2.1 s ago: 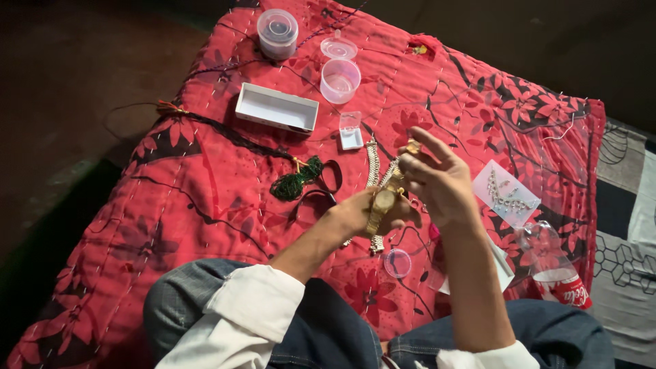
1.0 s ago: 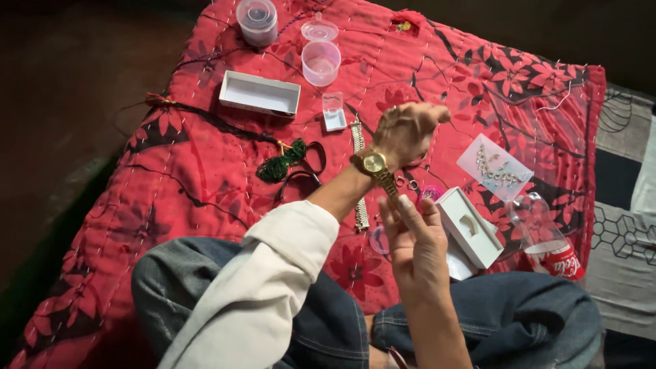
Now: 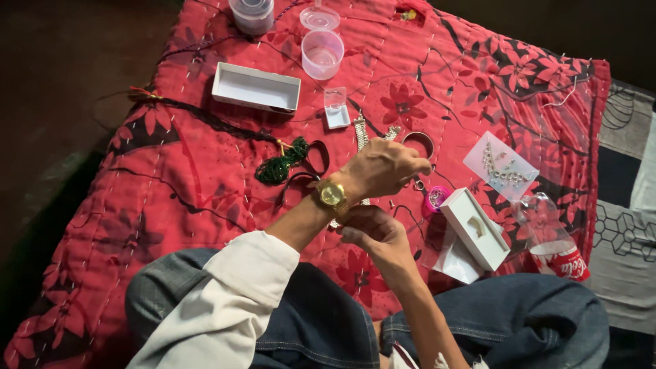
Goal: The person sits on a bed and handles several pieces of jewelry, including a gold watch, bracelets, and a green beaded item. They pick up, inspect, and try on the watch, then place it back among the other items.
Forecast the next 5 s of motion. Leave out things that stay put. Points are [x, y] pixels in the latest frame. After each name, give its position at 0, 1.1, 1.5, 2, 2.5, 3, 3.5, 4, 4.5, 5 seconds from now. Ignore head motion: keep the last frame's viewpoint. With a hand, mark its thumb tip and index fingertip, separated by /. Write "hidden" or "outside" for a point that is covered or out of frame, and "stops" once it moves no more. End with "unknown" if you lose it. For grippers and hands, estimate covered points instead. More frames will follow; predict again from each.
left hand: [415, 175]/[424, 170] [418, 144]/[427, 136] [408, 128]/[416, 119] [388, 117]/[391, 110] [368, 109]/[370, 105] [367, 108]/[369, 105] [362, 105]/[362, 100] [363, 109]/[358, 104] [366, 110]/[361, 104] [372, 118]/[367, 113]
right hand: [348, 231]/[347, 216] [351, 219]/[348, 209] [356, 215]/[351, 208] [356, 213]/[357, 202] [354, 212]/[350, 201] [358, 211]/[358, 208] [359, 209]/[363, 204] [360, 210]/[366, 202] [363, 211]/[366, 202] [358, 209]/[378, 179]

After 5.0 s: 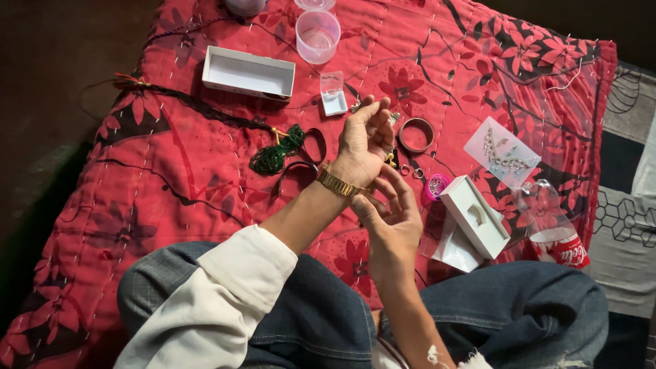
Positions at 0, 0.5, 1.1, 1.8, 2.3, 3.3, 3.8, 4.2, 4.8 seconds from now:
gold wristwatch: [337, 183] [340, 184] [360, 167] [408, 180] [428, 177] [439, 171] [444, 170] [447, 168] [449, 156]
left hand: [375, 104]/[370, 98] [365, 104]/[361, 98] [391, 93]/[395, 87] [418, 184]/[424, 178] [426, 174]/[425, 172] [425, 170]/[433, 165] [430, 178]/[438, 169] [436, 176]/[440, 165] [436, 166]/[440, 155]
right hand: [360, 202]/[381, 170] [364, 201]/[377, 179] [421, 199]/[425, 185] [468, 185]/[474, 161] [455, 181]/[457, 168] [447, 187]/[472, 154] [454, 182]/[463, 166] [442, 174]/[462, 166] [446, 166]/[459, 152]

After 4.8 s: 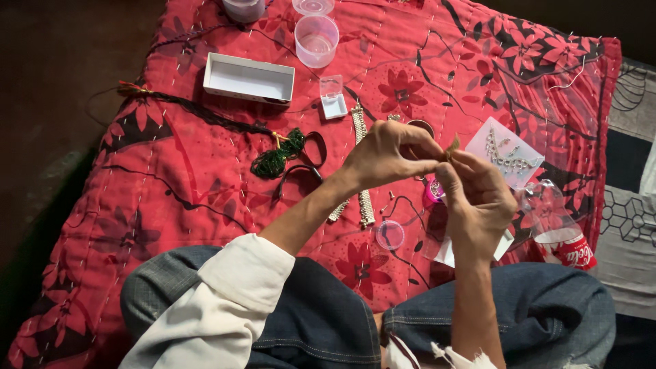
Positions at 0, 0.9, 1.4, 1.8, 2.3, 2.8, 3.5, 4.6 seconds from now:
gold wristwatch: [447, 156] [441, 147] [433, 164] [436, 133] [438, 128] [349, 179] [333, 193] [345, 210]
left hand: [434, 165]/[438, 155] [396, 114]/[402, 117] [421, 170]/[426, 163] [435, 141]/[433, 131] [423, 160]/[443, 149] [411, 166]/[435, 146] [410, 151]/[430, 145] [433, 174]/[451, 170]
right hand: [444, 166]/[457, 151] [430, 159]/[436, 143] [435, 181]/[449, 142] [432, 162]/[440, 137] [443, 150]/[447, 127] [353, 201]/[364, 167] [348, 220]/[351, 210] [345, 219]/[342, 206]

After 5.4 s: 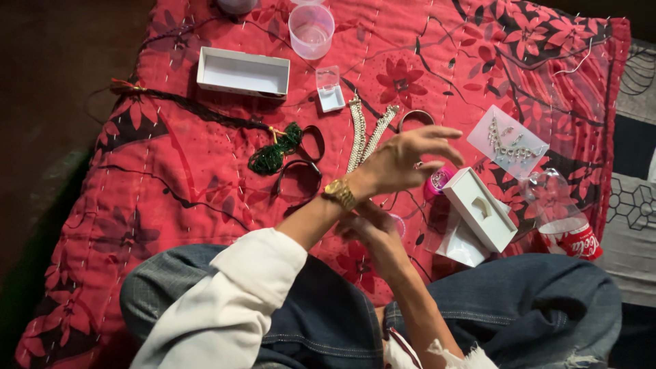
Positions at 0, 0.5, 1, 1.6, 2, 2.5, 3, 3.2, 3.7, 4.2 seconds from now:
gold wristwatch: [339, 192] [372, 186] [368, 180] [363, 175] [357, 172] [355, 172] [349, 177] [354, 182] [362, 192] [361, 189]
left hand: [440, 167]/[457, 161] [388, 113]/[395, 99] [383, 114]/[397, 99] [385, 116]/[399, 102] [385, 117]/[400, 102] stops
right hand: [354, 220]/[348, 210] [381, 195]/[380, 183] [374, 191]/[380, 176] [371, 185]/[377, 175] [367, 188]/[368, 168] [370, 187]/[364, 169] [372, 189]/[358, 178] [383, 194]/[361, 178] [385, 220]/[384, 211] [386, 215]/[377, 206]

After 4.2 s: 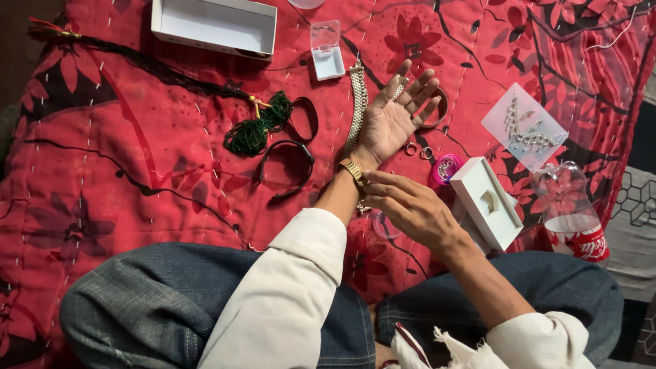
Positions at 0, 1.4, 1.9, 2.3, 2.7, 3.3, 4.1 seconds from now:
left hand: [392, 78]/[409, 61] [394, 80]/[412, 61] [395, 80]/[412, 61] [398, 85]/[417, 64] [402, 85]/[420, 66] [412, 89]/[425, 69] [423, 103]/[428, 83]
right hand: [380, 206]/[372, 196] [369, 196]/[365, 187] [361, 174]/[358, 162] [364, 172]/[358, 160] [369, 170]/[360, 158] [365, 168]/[360, 156] [371, 170]/[351, 159]

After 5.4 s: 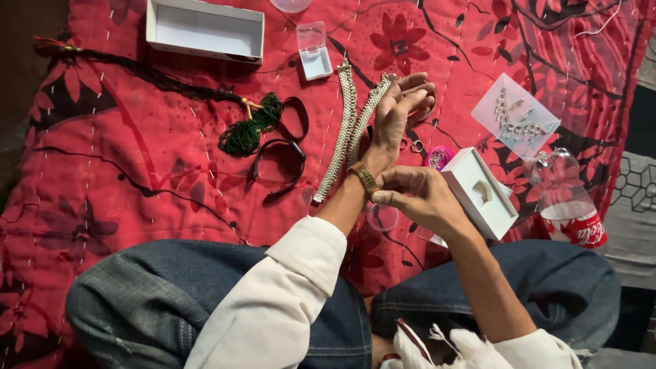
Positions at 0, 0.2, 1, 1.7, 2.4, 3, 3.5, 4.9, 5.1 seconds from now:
gold wristwatch: [364, 178] [365, 179] [363, 172] [344, 115] [295, 141] [295, 148] [296, 143] [274, 125] [277, 125]
left hand: [420, 95]/[421, 80] [420, 95]/[421, 80] [416, 82]/[420, 66] [383, 121]/[382, 109] [344, 133]/[353, 115] [372, 130]/[371, 110] [334, 114]/[343, 98] [328, 127]/[341, 109] [327, 124]/[327, 110]
right hand: [376, 198]/[375, 189] [378, 197]/[373, 190] [386, 183]/[381, 177] [429, 174]/[390, 167] [372, 197]/[380, 178] [370, 190]/[370, 182] [370, 190]/[368, 185] [371, 187]/[368, 182] [354, 190]/[372, 170]

